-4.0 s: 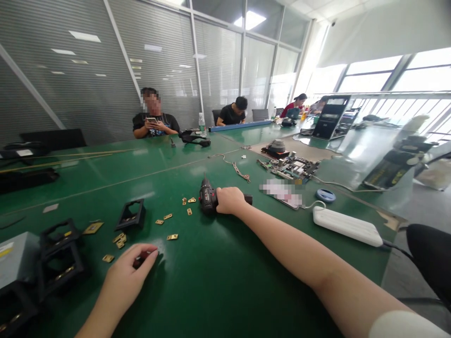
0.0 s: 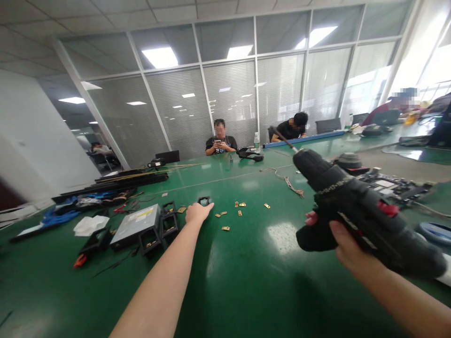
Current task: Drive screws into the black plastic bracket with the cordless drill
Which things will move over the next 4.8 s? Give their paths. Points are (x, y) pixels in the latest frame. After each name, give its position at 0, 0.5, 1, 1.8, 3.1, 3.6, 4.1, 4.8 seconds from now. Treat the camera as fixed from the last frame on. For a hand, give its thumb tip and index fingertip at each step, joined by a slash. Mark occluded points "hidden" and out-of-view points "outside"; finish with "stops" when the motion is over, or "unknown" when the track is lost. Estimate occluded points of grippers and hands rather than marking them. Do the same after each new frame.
black cordless drill: hidden (300, 219) (292, 216) (295, 217) (284, 247) (253, 244) (263, 248) (257, 259)
black plastic bracket with brass terminals: (151, 240) (151, 240) (152, 245) (160, 258) (206, 237) (202, 235) (204, 235) (208, 239)
left hand: (212, 205)/(201, 208) (198, 199)/(185, 201) (151, 240)/(147, 244) (161, 248)/(159, 248) (195, 222)/(206, 221) (190, 216)/(201, 220) (192, 220)/(205, 219) (204, 225)/(212, 221)

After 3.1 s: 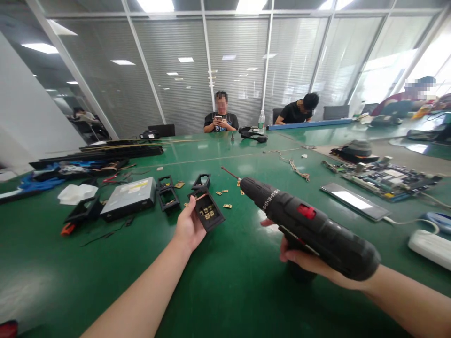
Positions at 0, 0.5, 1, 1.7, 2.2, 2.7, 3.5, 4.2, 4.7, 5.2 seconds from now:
black cordless drill: (304, 225) (272, 218) (280, 226) (274, 238) (261, 248) (260, 253) (254, 256) (258, 245) (258, 248) (258, 252)
left hand: (195, 196)/(207, 196) (189, 190)/(201, 195) (191, 194)/(205, 194) (204, 200)/(212, 197) stops
right hand: (285, 257)/(268, 222) (267, 255)/(259, 196) (275, 262)/(260, 209) (276, 271)/(255, 220) (271, 290)/(238, 231) (260, 296)/(233, 230) (267, 311)/(259, 281) (263, 300)/(275, 282) (266, 299)/(276, 280) (268, 292)/(270, 282)

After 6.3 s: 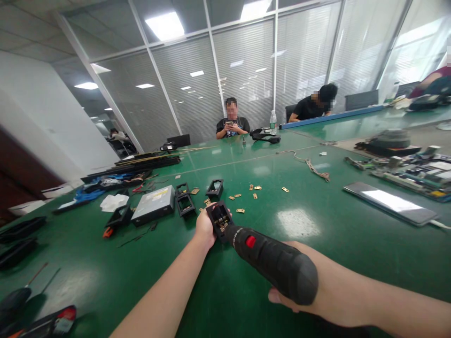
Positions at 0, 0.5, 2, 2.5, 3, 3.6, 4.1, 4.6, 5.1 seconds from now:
right hand: (273, 309)/(282, 291) (277, 307)/(276, 290) (277, 305)/(279, 288) (278, 306)/(279, 287) (277, 307)/(277, 288) (277, 308)/(276, 289) (277, 313)/(271, 289) (276, 310)/(272, 290) (277, 311)/(275, 290)

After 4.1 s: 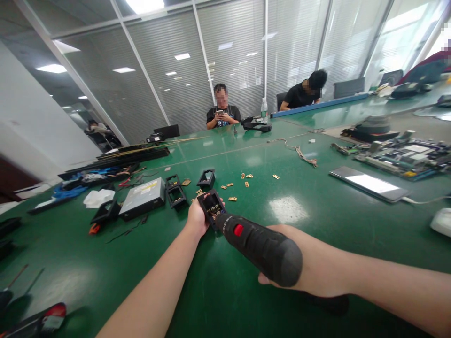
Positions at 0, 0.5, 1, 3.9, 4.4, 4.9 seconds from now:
black cordless drill: (255, 244) (254, 244) (254, 243) (264, 243) (259, 242) (255, 242)
right hand: (265, 290)/(260, 269) (264, 287)/(260, 270) (265, 288)/(263, 269) (265, 292)/(260, 264) (260, 288)/(271, 271) (262, 290)/(266, 274)

